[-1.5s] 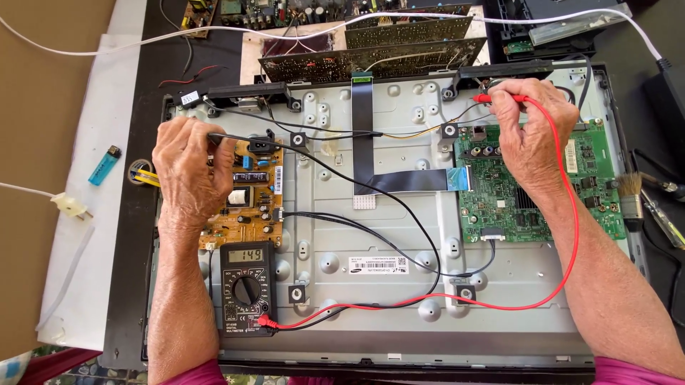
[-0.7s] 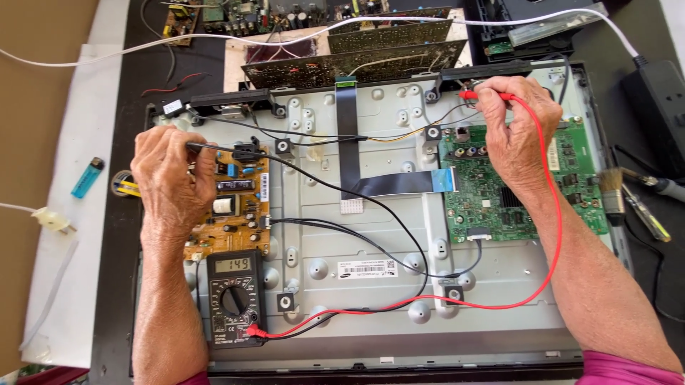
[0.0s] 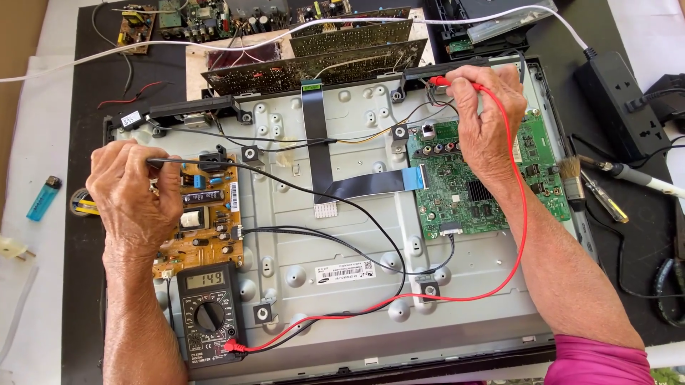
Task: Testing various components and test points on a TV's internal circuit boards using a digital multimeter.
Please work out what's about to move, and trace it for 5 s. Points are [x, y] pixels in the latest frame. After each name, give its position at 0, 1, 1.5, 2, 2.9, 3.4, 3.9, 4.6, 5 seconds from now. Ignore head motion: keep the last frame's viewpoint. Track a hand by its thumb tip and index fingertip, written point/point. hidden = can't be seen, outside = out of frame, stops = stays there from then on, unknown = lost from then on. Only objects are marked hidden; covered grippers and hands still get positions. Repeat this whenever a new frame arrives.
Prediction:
right hand: [459, 77]/[448, 75] [466, 74]/[451, 86] [464, 77]/[451, 88] [462, 79]/[447, 93] [471, 75]/[456, 88] [476, 74]/[456, 90] [475, 72]/[455, 90] [474, 71]/[460, 78] [474, 70]/[457, 77]

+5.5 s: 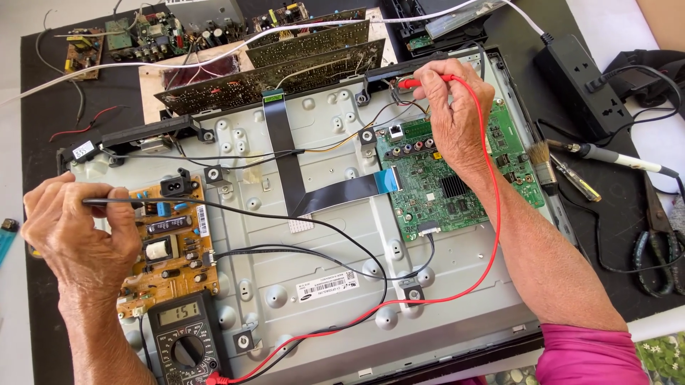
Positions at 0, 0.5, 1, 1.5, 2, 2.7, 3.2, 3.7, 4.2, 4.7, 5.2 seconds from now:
red multimeter probe: [421, 82] [420, 82] [420, 81] [418, 81] [417, 86] [435, 72] [510, 22] [474, 153] [471, 143] [496, 137] [502, 138]
black multimeter probe: [93, 202] [105, 203] [106, 203] [106, 203] [106, 202] [108, 199] [96, 245] [347, 224] [373, 225] [346, 245] [407, 227]
left hand: [118, 186]/[111, 198] [118, 188]/[112, 198] [120, 187]/[113, 200] [116, 185]/[110, 199] [117, 185]/[112, 198] [116, 178]/[109, 194] [120, 234]/[101, 224] [355, 228]/[357, 223] [381, 226]/[383, 221] [355, 243]/[352, 238] [419, 218]/[414, 212]
right hand: [427, 70]/[417, 79] [427, 71]/[417, 80] [429, 70]/[417, 79] [427, 70]/[415, 78] [422, 73]/[412, 84] [448, 56]/[430, 71] [547, 16]/[524, 13] [480, 151]/[471, 152] [488, 145]/[478, 141] [519, 135]/[505, 133] [527, 138]/[514, 134]

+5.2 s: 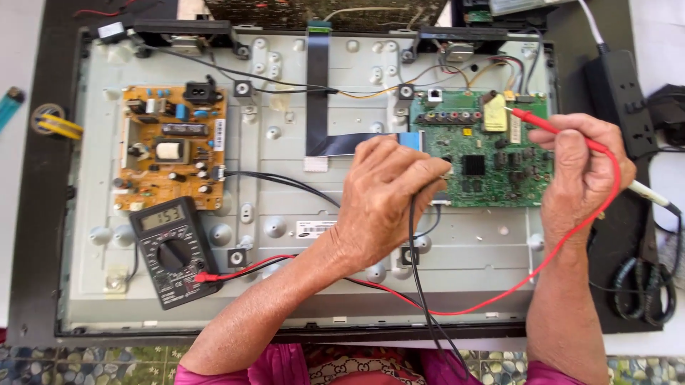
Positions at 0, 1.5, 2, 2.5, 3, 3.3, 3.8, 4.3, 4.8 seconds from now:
red multimeter probe: [544, 124] [511, 129] [503, 131] [505, 129] [504, 130] [502, 130] [522, 112] [552, 75] [548, 86]
black multimeter probe: [431, 182] [417, 160] [413, 153] [408, 140] [411, 134] [410, 135] [406, 125] [401, 130] [400, 131]
left hand: [446, 175]/[444, 168] [413, 167]/[426, 166] [413, 163]/[421, 158] [411, 156]/[419, 137] [410, 153]/[418, 134] [412, 156]/[421, 135] [403, 149]/[414, 126] [396, 148]/[406, 131] [398, 148]/[406, 132]
right hand: [571, 128]/[556, 123] [522, 123]/[510, 125] [508, 126]/[500, 127] [516, 126]/[505, 128] [512, 130]/[504, 129] [509, 130]/[500, 128] [538, 120]/[525, 112] [572, 63]/[558, 66] [572, 71]/[552, 83]

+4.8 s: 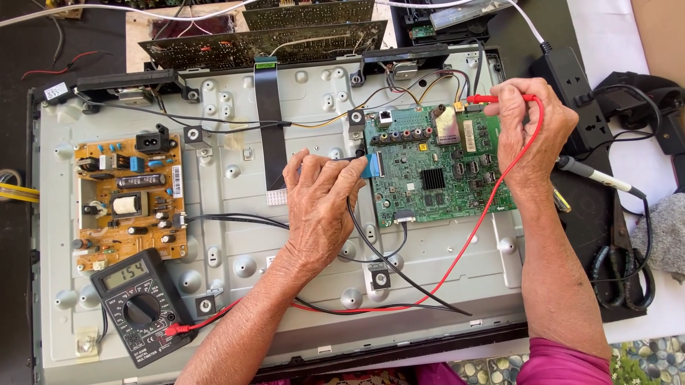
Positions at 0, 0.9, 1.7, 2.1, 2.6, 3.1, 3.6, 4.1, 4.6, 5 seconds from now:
red multimeter probe: [493, 98] [486, 99] [487, 101] [491, 100] [500, 90] [490, 95] [490, 90] [506, 96] [513, 95] [516, 93]
black multimeter probe: [358, 158] [357, 157] [356, 155] [354, 154] [352, 157] [354, 156] [353, 158] [416, 177] [467, 114] [456, 111]
left hand: [359, 174]/[363, 159] [358, 173]/[361, 160] [355, 171]/[358, 158] [354, 171]/[356, 154] [350, 169]/[355, 154] [351, 170]/[355, 155] [351, 170]/[355, 155] [428, 190]/[429, 172] [461, 118]/[473, 108] [456, 116]/[458, 105]
right hand: [512, 84]/[497, 94] [503, 83]/[489, 95] [506, 85]/[491, 93] [510, 78]/[495, 93] [524, 61]/[511, 83] [508, 69]/[495, 87] [501, 73]/[497, 83] [521, 69]/[517, 89] [530, 70]/[521, 87] [532, 69]/[523, 84]

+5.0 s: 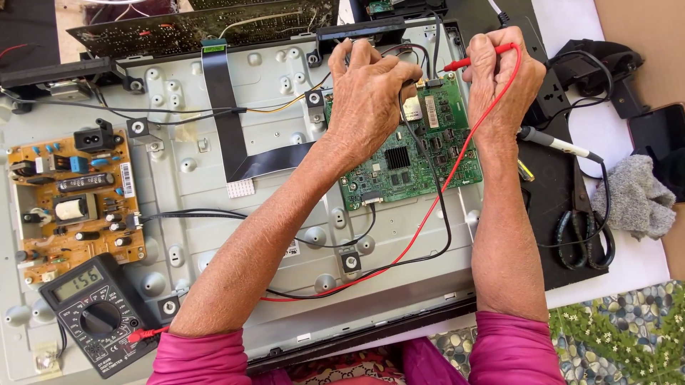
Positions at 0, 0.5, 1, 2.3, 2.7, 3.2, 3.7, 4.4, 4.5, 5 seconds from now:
red multimeter probe: [469, 61] [461, 63] [451, 65] [449, 65] [451, 67] stops
right hand: [483, 34]/[476, 52] [474, 36]/[469, 56] [463, 39]/[458, 61] [466, 40]/[454, 60] [468, 41]/[458, 63] [466, 43]/[456, 61] [466, 41]/[456, 61] [467, 41]/[455, 59] [466, 41]/[454, 60] [472, 41]/[459, 60]

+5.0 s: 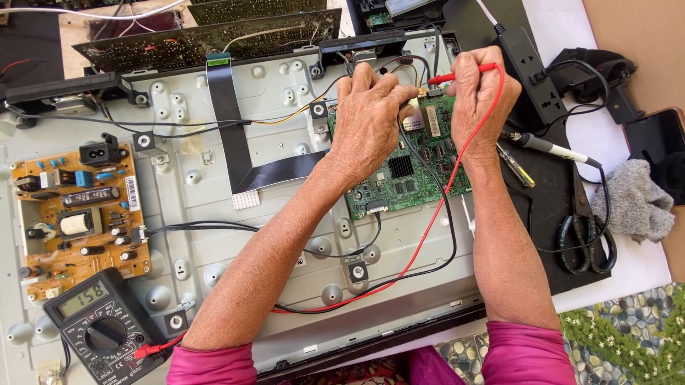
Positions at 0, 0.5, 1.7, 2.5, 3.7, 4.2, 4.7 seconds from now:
red multimeter probe: [454, 76] [450, 79] [469, 77] [468, 79] [461, 80] stops
right hand: [471, 53]/[459, 71] [465, 56]/[453, 71] [489, 51]/[478, 71] [486, 51]/[476, 73] [479, 53]/[466, 72] [474, 52]/[467, 72] [474, 51]/[465, 70]

